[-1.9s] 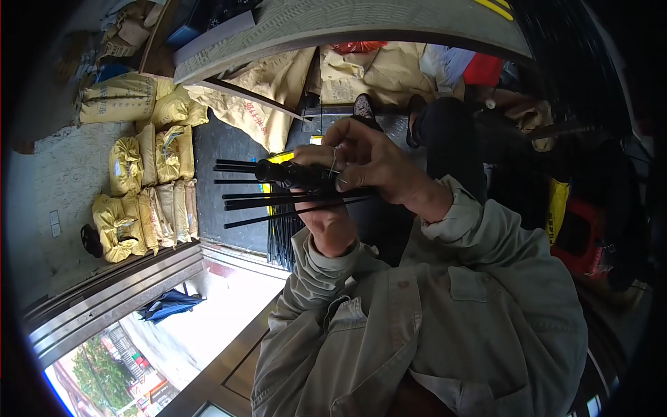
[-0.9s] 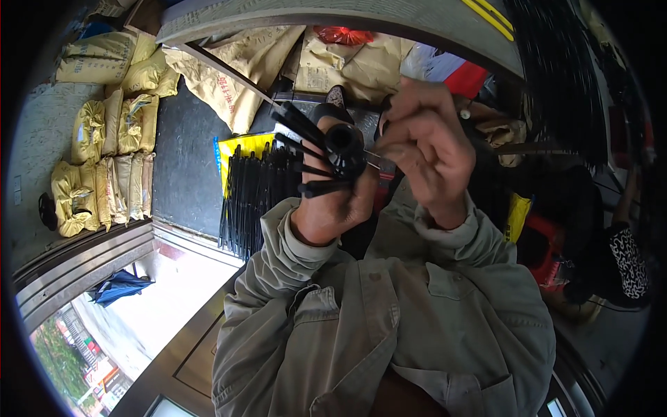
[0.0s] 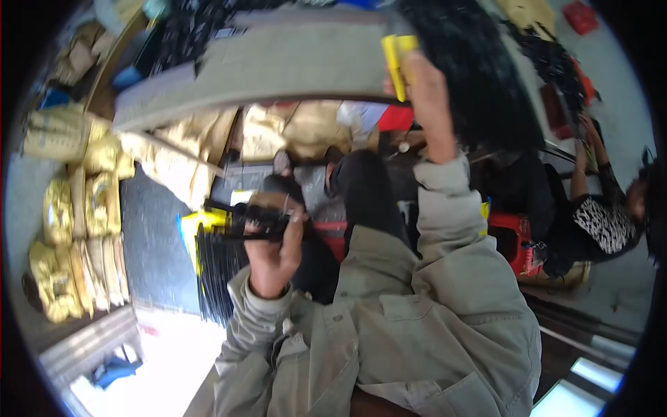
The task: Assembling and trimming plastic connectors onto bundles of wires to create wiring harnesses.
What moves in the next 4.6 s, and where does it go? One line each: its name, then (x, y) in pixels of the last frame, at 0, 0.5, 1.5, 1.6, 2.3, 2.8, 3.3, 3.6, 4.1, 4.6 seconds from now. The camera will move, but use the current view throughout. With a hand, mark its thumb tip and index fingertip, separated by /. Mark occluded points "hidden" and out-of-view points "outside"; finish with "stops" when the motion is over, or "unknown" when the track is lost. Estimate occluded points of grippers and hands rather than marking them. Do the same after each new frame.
bundle of black umbrella ribs with runner and wire: (255, 221) (291, 232) (326, 288) (326, 287) (320, 279) (308, 255) (275, 260) (248, 265) (255, 248) (243, 236)
yellow-handled end-cutting pliers: (398, 54) (378, 190) (405, 266) (403, 267) (404, 258) (379, 225) (353, 219) (315, 201) (331, 211) (343, 192)
left hand: (302, 215)/(291, 210) (324, 233)/(307, 222) (346, 273)/(351, 237) (350, 289)/(361, 252) (357, 292)/(359, 240) (359, 271)/(342, 221) (331, 271)/(303, 205) (308, 246)/(264, 202) (297, 234)/(256, 209) (295, 228)/(266, 179)
right hand: (399, 60)/(393, 73) (389, 161)/(387, 153) (443, 276)/(418, 260) (445, 283)/(418, 268) (433, 263)/(401, 233) (406, 225)/(394, 205) (349, 248)/(343, 235) (306, 251)/(304, 222) (302, 237)/(310, 223) (358, 175)/(347, 160)

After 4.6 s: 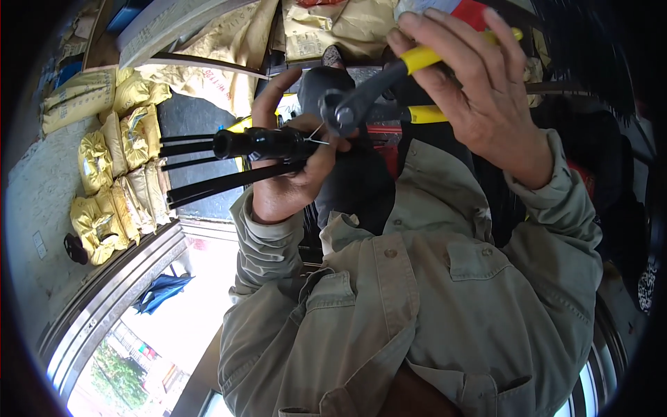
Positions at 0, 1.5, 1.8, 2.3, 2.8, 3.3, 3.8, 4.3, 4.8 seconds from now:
bundle of black umbrella ribs with runner and wire: (261, 151) (285, 166) (280, 150) (291, 100) (252, 115) (248, 138) (248, 112) (281, 89) (270, 71)
yellow-handled end-cutting pliers: (401, 92) (404, 128) (393, 133) (398, 165) (371, 126) (381, 126) (366, 118) hidden hidden
left hand: (332, 138)/(291, 75) (363, 184)/(345, 119) (322, 168)/(334, 107) (239, 129)/(345, 82) (224, 139)/(317, 100) (233, 161)/(302, 113) (226, 128)/(295, 82) (263, 84)/(316, 70) (251, 68)/(307, 58)
right hand: (423, 72)/(407, 48) (442, 122)/(430, 98) (422, 144)/(411, 123) (438, 189)/(430, 225) (398, 157)/(395, 147) (417, 164)/(412, 140) (377, 134)/(378, 118) unknown

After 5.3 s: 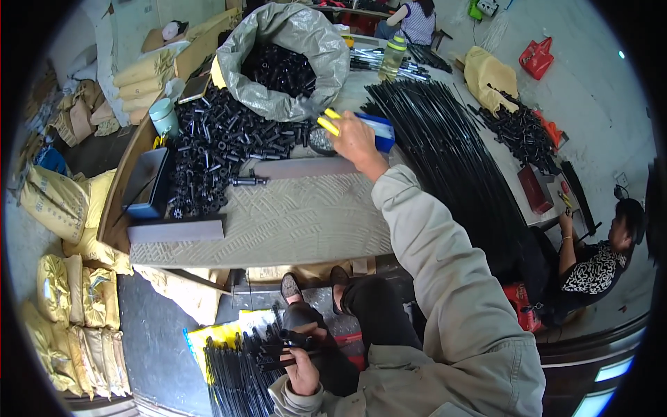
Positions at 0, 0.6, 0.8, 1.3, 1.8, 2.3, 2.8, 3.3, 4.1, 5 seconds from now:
bundle of black umbrella ribs with runner and wire: (294, 342) (355, 403) (368, 409) (366, 407) (335, 396) (323, 387) (328, 385) (326, 388) (341, 373) (357, 330)
yellow-handled end-cutting pliers: (324, 118) (418, 365) (439, 381) (433, 370) (404, 368) (384, 363) (393, 358) (394, 366) (374, 220) (382, 209)
left hand: (292, 341)/(313, 324) outside/(366, 381) outside/(375, 387) outside/(372, 380) (350, 404)/(344, 371) (334, 401)/(343, 366) (341, 399)/(345, 356) (336, 399)/(346, 359) (349, 377)/(336, 358) (378, 364)/(357, 325)
right hand: (332, 132)/(337, 127) (376, 394)/(374, 381) (389, 405)/(386, 390) (391, 399)/(386, 386) (366, 396)/(364, 386) (406, 343)/(400, 339) (411, 331)/(406, 322) (408, 349)/(397, 345) (374, 236)/(381, 219) (333, 340)/(331, 336)

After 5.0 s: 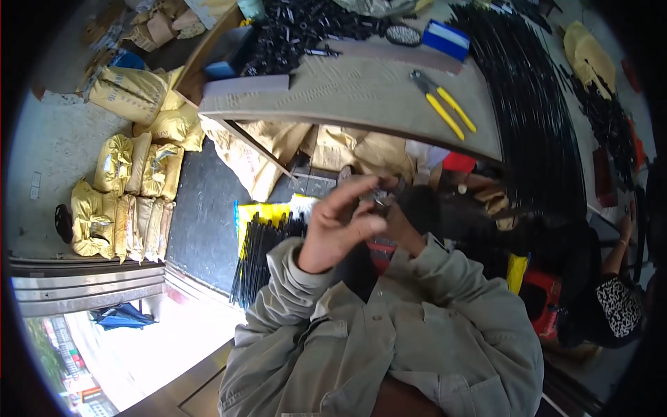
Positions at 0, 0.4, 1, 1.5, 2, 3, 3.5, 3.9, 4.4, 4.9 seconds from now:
bundle of black umbrella ribs with runner and wire: (379, 203) (374, 191) (360, 228) (331, 194) (328, 198) (390, 168) (395, 169) (389, 168) (380, 167) (378, 163)
left hand: (379, 224)/(374, 177) (387, 209)/(375, 187) (368, 244)/(373, 225) (344, 204)/(349, 185) (341, 207)/(347, 189) (403, 176)/(389, 157) (394, 183)/(389, 159) (393, 181)/(387, 154) (375, 180)/(376, 149) (372, 173)/(371, 147)
right hand: (357, 218)/(357, 214) (391, 208)/(385, 181) (374, 246)/(388, 228) (304, 66)/(303, 61) (301, 70)/(299, 64) (402, 175)/(408, 149) (415, 166)/(414, 149) (407, 159)/(408, 140) (396, 158)/(395, 141) (402, 154)/(386, 138)

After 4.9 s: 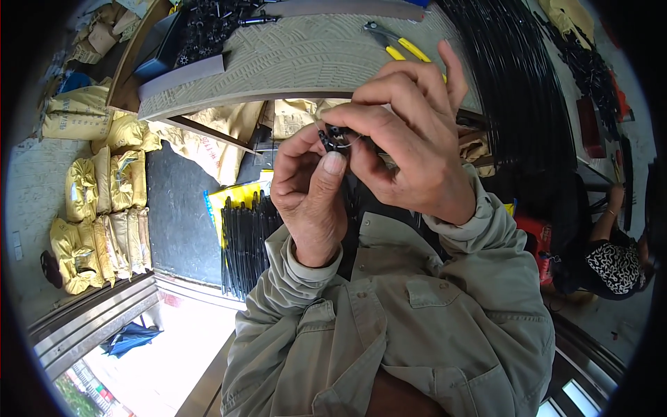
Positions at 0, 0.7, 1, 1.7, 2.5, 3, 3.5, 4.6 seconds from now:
bundle of black umbrella ribs with runner and wire: (333, 146) (316, 141) (309, 138) (315, 145) (310, 197) (312, 234) (299, 245) (302, 237)
black plastic notched cap: (338, 133) (322, 129) (315, 127) (319, 135) (303, 187) (311, 227) (299, 242) (294, 242)
left hand: (327, 162)/(322, 126) (320, 158)/(307, 124) (310, 153)/(308, 121) (316, 159)/(303, 124) (303, 208)/(293, 177) (303, 243)/(314, 208) (290, 258)/(299, 224) (319, 249)/(295, 219)
right hand: (364, 129)/(339, 115) (331, 129)/(304, 114) (329, 129)/(308, 111) (339, 137)/(354, 145) (319, 220)/(324, 193) (328, 246)/(323, 214) (327, 265)/(320, 239) (327, 225)/(317, 216)

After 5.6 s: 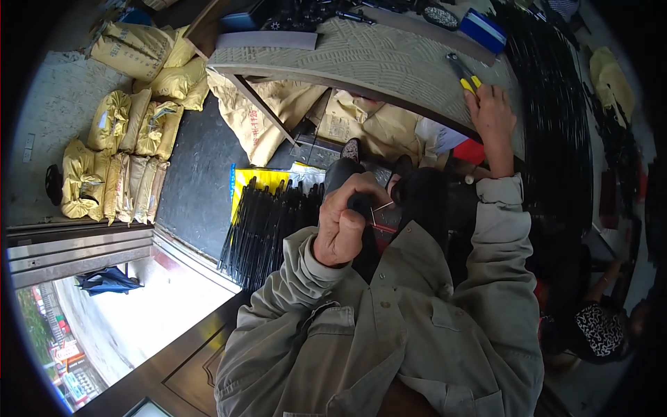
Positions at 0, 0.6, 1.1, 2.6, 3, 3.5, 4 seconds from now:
bundle of black umbrella ribs with runner and wire: (362, 208) (363, 212) (368, 201) (389, 222) (392, 218) (394, 217) (397, 233)
yellow-handled end-cutting pliers: (467, 79) (409, 133) (462, 190) (443, 209) (452, 212) (451, 216) (449, 250)
black plastic notched cap: (359, 204) (360, 206) (367, 193) (380, 220) (386, 216) (388, 215) (391, 231)
left hand: (360, 215)/(381, 200) (359, 223)/(376, 209) (348, 191)/(387, 188) (406, 252)/(411, 198) (410, 252)/(422, 191) (414, 254)/(427, 194) (397, 274)/(430, 224)
right hand: (473, 92)/(487, 95) (390, 212)/(391, 193) (467, 146)/(475, 150) (465, 212)/(464, 191) (472, 205)/(466, 184) (482, 213)/(469, 190) (474, 282)/(454, 243)

